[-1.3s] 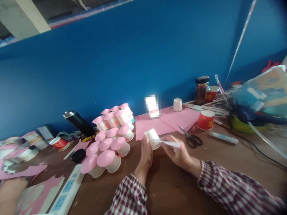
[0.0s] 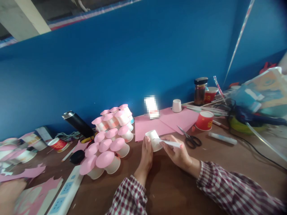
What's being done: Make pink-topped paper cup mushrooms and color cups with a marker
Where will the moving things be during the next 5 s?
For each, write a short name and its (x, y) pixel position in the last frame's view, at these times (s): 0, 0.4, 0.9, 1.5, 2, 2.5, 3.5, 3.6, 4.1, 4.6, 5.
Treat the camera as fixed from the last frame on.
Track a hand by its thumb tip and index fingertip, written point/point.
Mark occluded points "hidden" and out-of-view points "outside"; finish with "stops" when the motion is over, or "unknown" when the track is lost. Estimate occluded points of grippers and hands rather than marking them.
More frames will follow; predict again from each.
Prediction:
left hand: (149, 140)/(146, 135) (149, 140)/(146, 135) (150, 139)/(149, 133) (151, 139)/(154, 135) (151, 138)/(154, 134) (152, 139)/(154, 135) (151, 137)/(156, 135) stops

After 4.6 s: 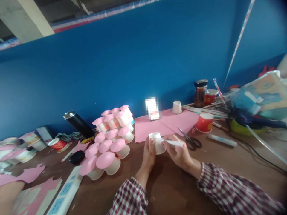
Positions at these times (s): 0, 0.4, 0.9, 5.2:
left hand: (152, 139)/(157, 138) (152, 138)/(157, 138) (152, 138)/(156, 136) (150, 140)/(150, 135)

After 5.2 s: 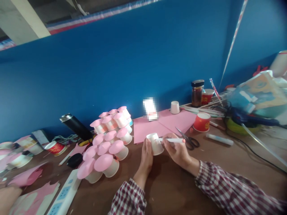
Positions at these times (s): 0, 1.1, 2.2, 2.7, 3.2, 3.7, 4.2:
left hand: (148, 141)/(148, 136) (148, 140)/(151, 136) (149, 143)/(148, 138) (147, 138)/(153, 138) stops

